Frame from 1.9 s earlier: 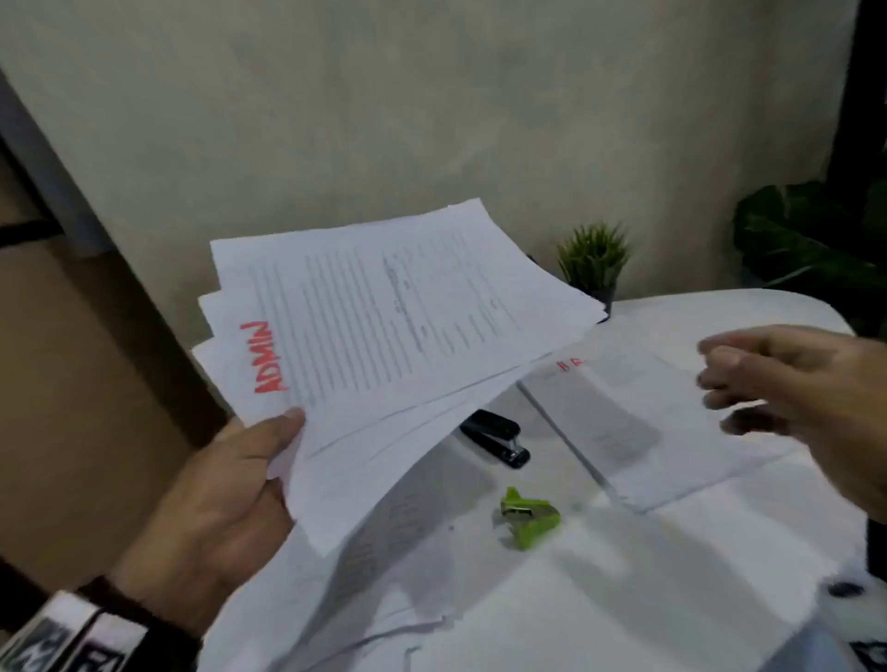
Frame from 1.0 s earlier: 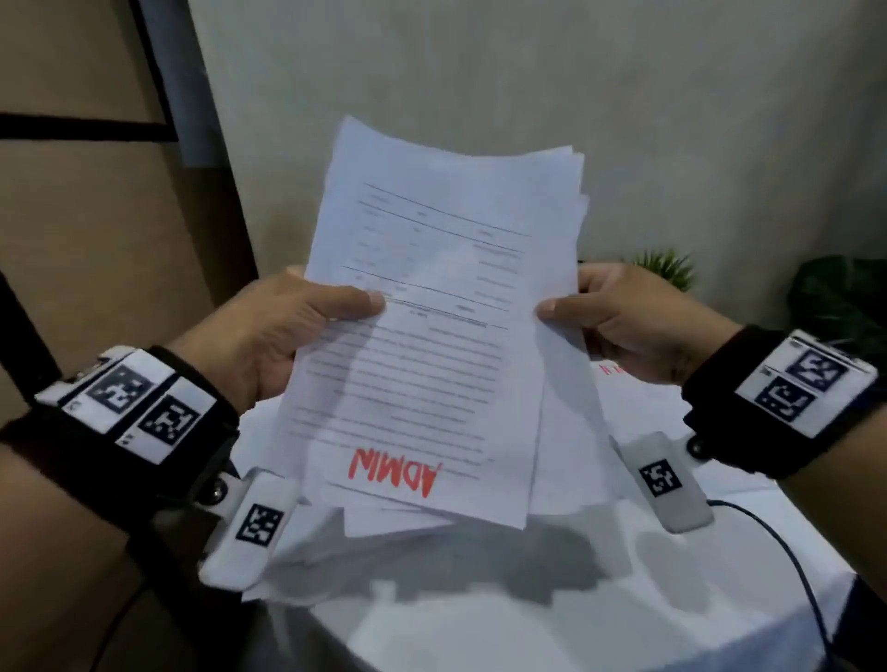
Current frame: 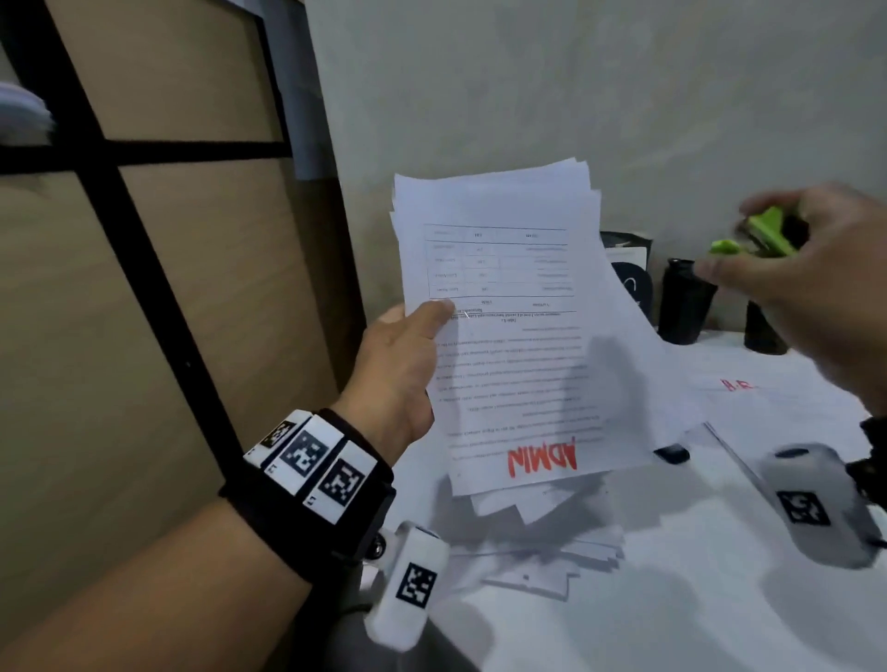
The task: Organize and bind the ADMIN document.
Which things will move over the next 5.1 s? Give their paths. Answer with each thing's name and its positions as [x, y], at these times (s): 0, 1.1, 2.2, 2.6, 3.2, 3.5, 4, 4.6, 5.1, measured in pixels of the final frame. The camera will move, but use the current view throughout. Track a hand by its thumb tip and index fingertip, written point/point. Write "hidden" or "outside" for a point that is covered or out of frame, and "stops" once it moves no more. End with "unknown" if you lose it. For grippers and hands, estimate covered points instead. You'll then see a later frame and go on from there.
ADMIN document sheets: [520, 333] [533, 264] [520, 252] [604, 207] hidden hidden hidden [545, 360] [521, 360]
green staple remover: [758, 236] [523, 315] [650, 470] [695, 525] stops
left hand: [453, 304]/[458, 302] [485, 304]/[505, 292] [482, 301]/[483, 275] [494, 277]/[506, 278] unknown
right hand: [677, 259]/[723, 202] [500, 323]/[516, 314] [493, 301]/[486, 310] [519, 286]/[524, 292] unknown

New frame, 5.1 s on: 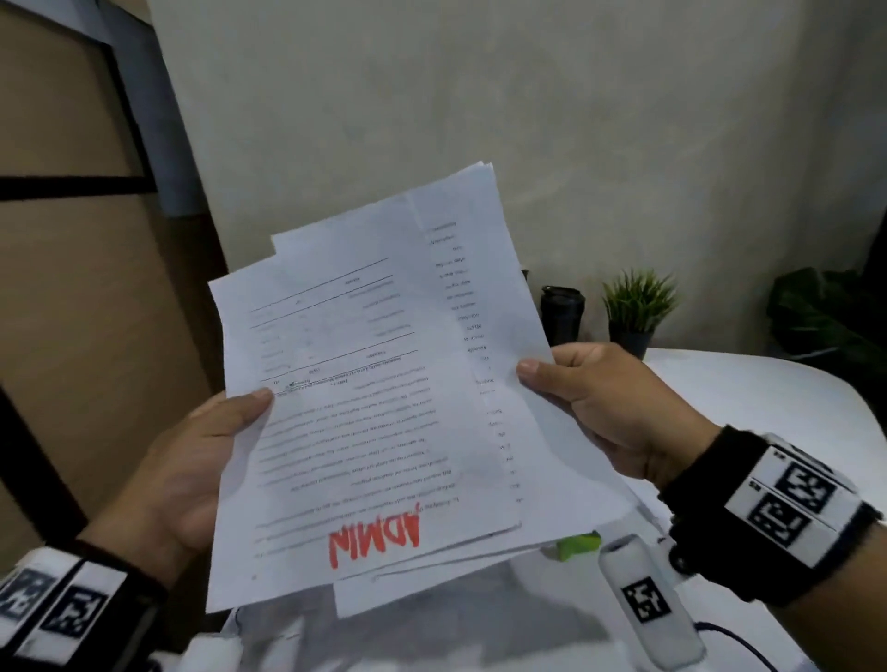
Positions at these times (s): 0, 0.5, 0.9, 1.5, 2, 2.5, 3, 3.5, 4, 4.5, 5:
ADMIN document sheets: [395, 402] [396, 395] [387, 287] [396, 392] [370, 317] [379, 379] [365, 439] [370, 445] [390, 320] [418, 380] [424, 402]
left hand: [276, 395]/[305, 384] [316, 392]/[339, 380] [287, 298]/[289, 291] [360, 378]/[361, 353] [302, 328]/[315, 309] [293, 379]/[278, 344] [291, 440]/[284, 396] [294, 433]/[285, 396] [333, 364]/[343, 350] [371, 394]/[367, 372] [378, 421]/[378, 389]
right hand: [522, 366]/[509, 384] [502, 330]/[479, 376] [456, 294]/[447, 273] [433, 361]/[434, 340] [464, 350]/[463, 321] [477, 348]/[472, 330] [456, 406]/[450, 391] [444, 353]/[444, 306] [464, 329]/[449, 323] [464, 385]/[462, 364] [466, 394]/[464, 367]

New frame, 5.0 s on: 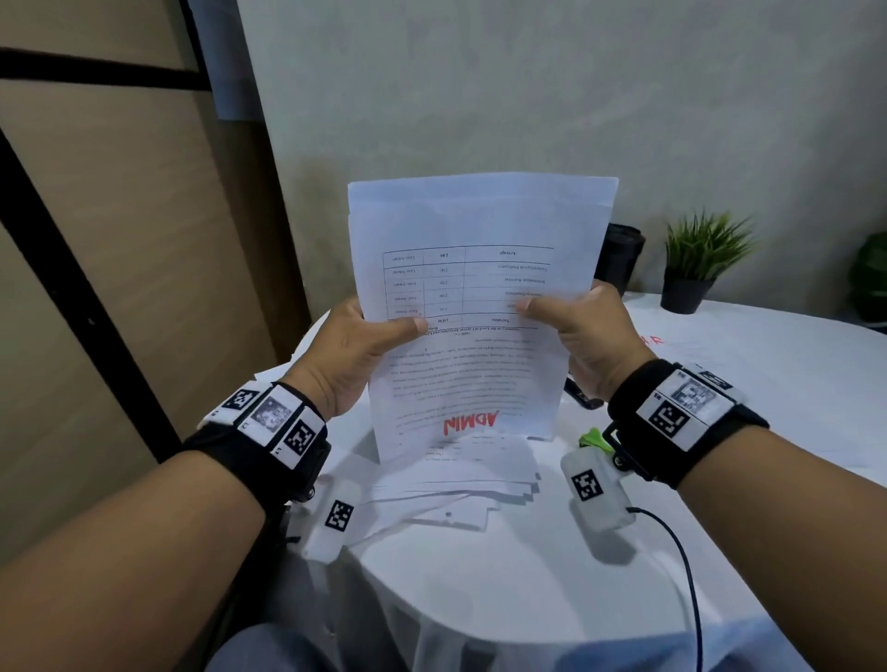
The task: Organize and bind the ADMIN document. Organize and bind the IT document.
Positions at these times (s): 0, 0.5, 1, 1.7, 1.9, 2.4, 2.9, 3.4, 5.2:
ADMIN document sheets: [474, 316] [403, 226] [391, 346] [398, 321] [415, 321] [426, 328] [430, 346] [434, 343] [717, 403]
black stapler: [582, 395] [582, 395] [582, 395] [602, 315] [714, 198] [670, 155] [687, 162] [629, 194] [578, 382]
left hand: [428, 327]/[428, 299] [342, 256]/[340, 260] [439, 241]/[411, 248] [368, 205]/[377, 214] [386, 202]/[392, 218] [421, 218]/[417, 237] [423, 233]/[435, 246] [430, 235]/[449, 237] [437, 488]/[453, 435]
right hand: [517, 311]/[517, 286] [547, 279]/[545, 281] [538, 243]/[538, 243] [596, 329]/[598, 310] [706, 149]/[704, 168] [721, 78]/[683, 126] [757, 96]/[716, 122] [661, 129]/[634, 177] [801, 244]/[812, 263]

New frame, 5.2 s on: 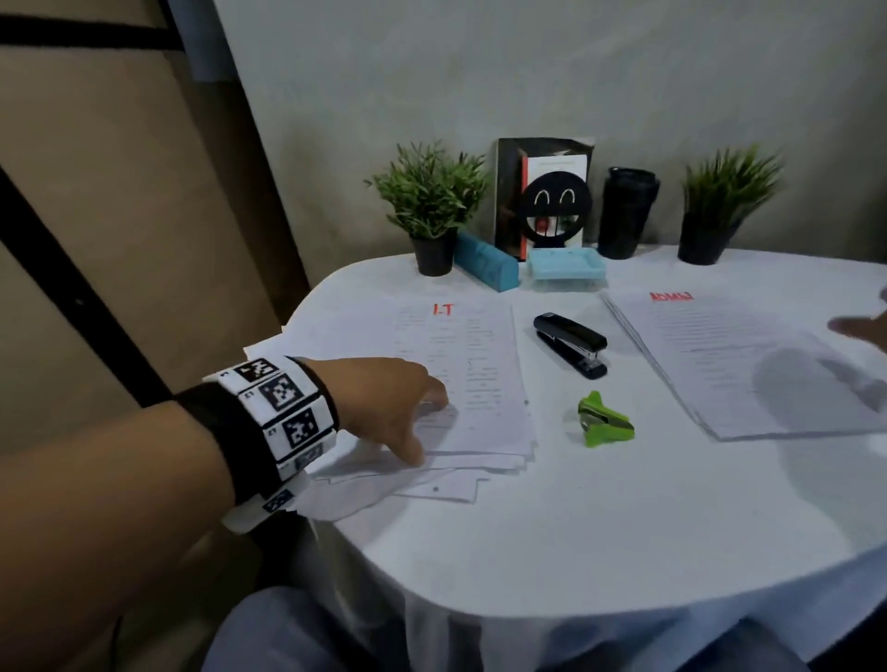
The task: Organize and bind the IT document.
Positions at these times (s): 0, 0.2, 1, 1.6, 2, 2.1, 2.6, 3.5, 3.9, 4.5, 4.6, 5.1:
IT document sheets: [437, 374] [437, 370] [441, 332] [488, 312] [398, 208] [399, 240] [431, 198] [479, 79] [497, 126] [403, 176] [407, 167] [456, 80]
green staple remover: [603, 420] [603, 420] [603, 420] [603, 420] [603, 420] [603, 420] [566, 239] [444, 210] [443, 235] [545, 404] stops
left hand: [425, 459]/[444, 403] [420, 434]/[428, 423] [442, 428]/[436, 397] [351, 236]/[361, 234] [292, 209]/[318, 202] [302, 224]/[330, 218] [351, 211]/[365, 196] [385, 166]/[407, 135] [386, 200]/[411, 170] [322, 194]/[334, 164] [324, 189]/[335, 156] [358, 157]/[364, 119]
right hand: [839, 172]/[852, 194] [707, 272]/[745, 289] [524, 329]/[530, 334] [577, 271]/[558, 283] [624, 333]/[615, 315] [598, 436]/[574, 377] [530, 275]/[539, 230] [428, 232]/[451, 226] [422, 255]/[437, 238] [598, 432]/[606, 414] [589, 405]/[594, 389] [395, 199]/[393, 223]

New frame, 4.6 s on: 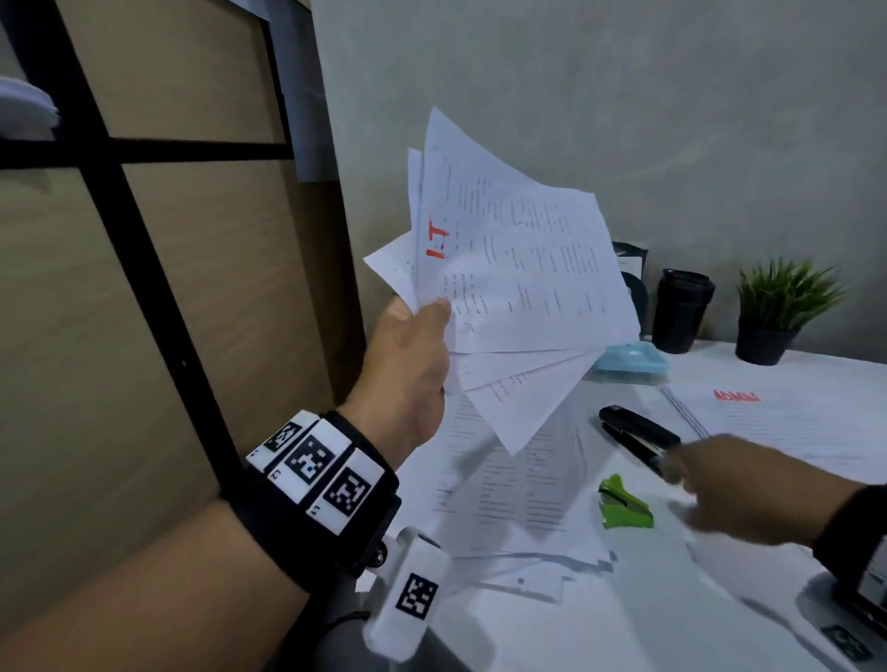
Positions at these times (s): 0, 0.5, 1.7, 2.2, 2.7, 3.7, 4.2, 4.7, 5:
IT document sheets: [513, 280] [574, 220] [608, 266] hidden hidden hidden [617, 258] [566, 340] [515, 361]
left hand: [446, 296]/[461, 272] [492, 280]/[499, 251] [505, 354]/[527, 343] unknown
right hand: [677, 510]/[681, 494] [517, 313]/[511, 330] [526, 360]/[539, 358] unknown

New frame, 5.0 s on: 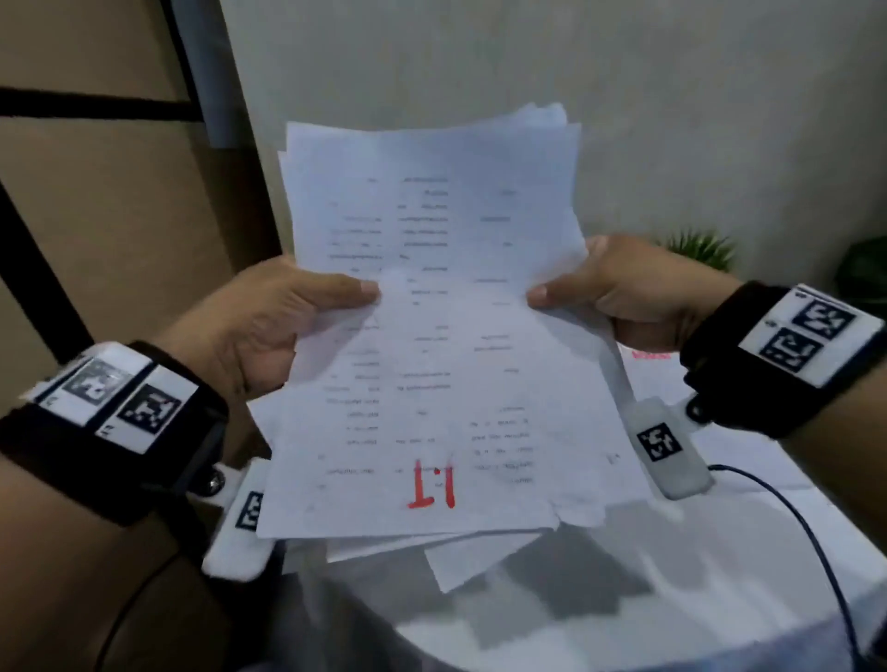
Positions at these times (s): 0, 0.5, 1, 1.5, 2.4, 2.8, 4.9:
IT document sheets: [437, 333] [364, 327] [414, 302] [428, 258] [460, 354] [423, 350] hidden
green staple remover: [547, 467] [548, 470] [523, 320] [445, 308] [478, 319] [592, 432] [578, 472]
left hand: [370, 298]/[392, 267] [309, 306]/[327, 291] [366, 285]/[377, 267] [377, 272]/[394, 245] [393, 304]/[417, 286] [346, 311]/[358, 286] unknown
right hand: [533, 304]/[516, 288] [543, 487]/[546, 470] [477, 359]/[508, 298] [417, 328]/[435, 304] [450, 343]/[461, 315] [581, 445]/[585, 424] unknown

